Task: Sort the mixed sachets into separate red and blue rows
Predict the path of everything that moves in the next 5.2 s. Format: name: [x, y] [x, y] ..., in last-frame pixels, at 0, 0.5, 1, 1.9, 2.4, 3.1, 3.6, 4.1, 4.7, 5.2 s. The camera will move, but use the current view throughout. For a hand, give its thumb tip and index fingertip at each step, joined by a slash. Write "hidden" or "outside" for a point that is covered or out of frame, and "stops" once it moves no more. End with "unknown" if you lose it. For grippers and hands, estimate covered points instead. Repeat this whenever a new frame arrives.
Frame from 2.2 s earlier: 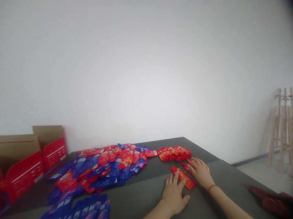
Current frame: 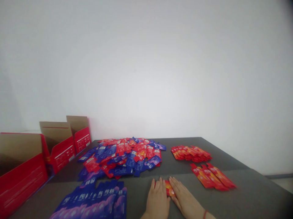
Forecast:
red sachet: [169, 188] [173, 188] [174, 194] [196, 170] [201, 178] stops
blue sachet: [152, 163] [152, 163] [152, 163] [152, 163] [152, 163] [152, 163] [149, 164] [159, 208] outside outside
left hand: [171, 198]/[166, 181] [165, 190]/[168, 191] [165, 191]/[168, 181] [180, 203]/[176, 180] [209, 190]/[200, 174] [189, 175]/[180, 161] [153, 166]/[155, 164] [164, 200]/[160, 206] [152, 218]/outside [135, 208]/[141, 210]
right hand: [172, 198]/[168, 183] [177, 190]/[172, 188] [174, 187]/[177, 191] [202, 181]/[190, 174] [208, 180]/[205, 171] [211, 180]/[206, 170] [207, 180]/[200, 170] unknown

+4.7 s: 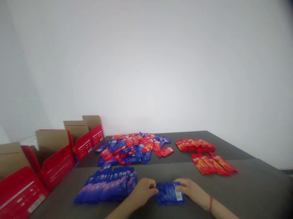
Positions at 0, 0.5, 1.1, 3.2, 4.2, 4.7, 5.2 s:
blue sachet: [170, 193] [157, 195] [100, 186] [100, 183] [100, 183] hidden hidden
blue sachet: hidden hidden hidden [146, 163] [171, 188] [113, 184] [111, 183]
left hand: [157, 193]/[155, 195] [144, 185]/[149, 186] [105, 172]/[107, 173] unknown
right hand: [174, 188]/[173, 190] [159, 206]/[150, 189] [115, 200]/[113, 175] [150, 161]/[147, 161] [173, 192]/[167, 188] [124, 186]/[118, 177] [115, 184]/[115, 173]

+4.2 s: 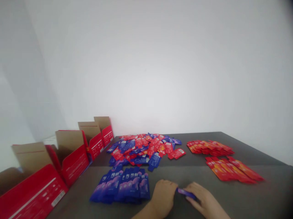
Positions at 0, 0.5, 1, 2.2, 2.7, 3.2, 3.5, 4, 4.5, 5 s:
blue sachet: [185, 193] [125, 185] [123, 184] hidden hidden hidden hidden hidden hidden hidden
blue sachet: [154, 161] [154, 161] [154, 161] [179, 181] [175, 182] [145, 189] [147, 181] stops
red sachet: [178, 154] [178, 154] [178, 154] [178, 154] [178, 154] [178, 154] [178, 154] [178, 152] [173, 165] [189, 187]
left hand: [174, 192]/[179, 188] [123, 166]/[128, 164] [121, 174]/[123, 171] [168, 189]/[174, 179] [162, 174]/[162, 177] unknown
right hand: [187, 198]/[180, 193] [136, 188]/[130, 178] [128, 185]/[126, 174] [182, 185]/[172, 176] [177, 178]/[177, 186] [152, 196]/[147, 180] [156, 192]/[150, 183] [173, 161]/[171, 155] [178, 167]/[176, 164] [190, 179]/[184, 174]

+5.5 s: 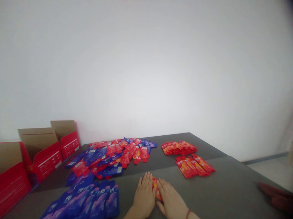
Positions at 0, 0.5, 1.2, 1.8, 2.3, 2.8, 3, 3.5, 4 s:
red sachet: [157, 189] [171, 176] [191, 169] [191, 170] hidden hidden hidden hidden hidden
red sachet: [144, 154] [144, 154] [144, 154] [144, 152] [143, 154] [147, 155] [145, 152] [179, 173] [181, 182]
left hand: [154, 187]/[153, 176] [158, 186]/[158, 174] [197, 181]/[192, 170] [152, 158]/[144, 150] [141, 158]/[142, 154] [149, 159]/[143, 153] [146, 156]/[142, 153] [169, 170]/[171, 171] [177, 174]/[175, 178]
right hand: [160, 202]/[155, 183] [175, 183]/[170, 173] [200, 166]/[200, 161] [199, 164]/[197, 158] [187, 172]/[180, 167] [177, 178]/[169, 170] [180, 173]/[174, 164] [183, 165]/[180, 164] [181, 171]/[180, 177]

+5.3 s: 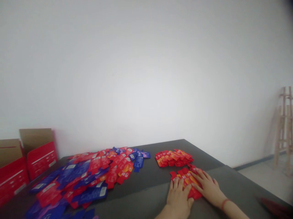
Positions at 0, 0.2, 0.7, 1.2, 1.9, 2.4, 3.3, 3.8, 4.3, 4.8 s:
red sachet: [125, 172] [125, 172] [125, 172] [139, 178] [153, 205] [163, 192] [179, 185] [177, 186] stops
red sachet: hidden hidden hidden [124, 169] [124, 169] [124, 169] [124, 169] [126, 167] [141, 178] [150, 218]
left hand: [197, 201]/[192, 184] [197, 196]/[192, 182] [156, 177]/[152, 164] [134, 183]/[137, 182] [149, 209]/[148, 206] [146, 191]/[143, 199] [144, 190]/[146, 199] [131, 174]/[127, 165] [136, 182]/[138, 183] outside/[146, 207]
right hand: [193, 183]/[191, 173] [193, 182]/[191, 173] [194, 182]/[192, 170] [172, 198]/[163, 186] [156, 193]/[153, 194] [168, 192]/[162, 188] [185, 195]/[174, 181] unknown

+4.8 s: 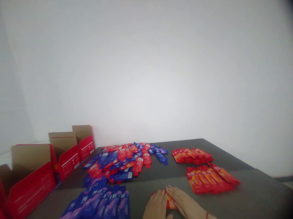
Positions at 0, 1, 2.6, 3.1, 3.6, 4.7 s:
red sachet: [169, 200] [196, 180] stops
red sachet: [147, 160] [147, 160] [147, 160] [147, 160] [147, 158] [168, 176]
left hand: [164, 207]/[166, 193] [188, 197]/[189, 179] [198, 197]/[199, 182] [199, 196]/[199, 181] [144, 165]/[143, 158] [170, 184]/[171, 195]
right hand: [174, 205]/[165, 192] [215, 173]/[207, 166] [230, 171]/[224, 172] [218, 171]/[212, 166] [144, 164]/[143, 160] [165, 174]/[165, 178]

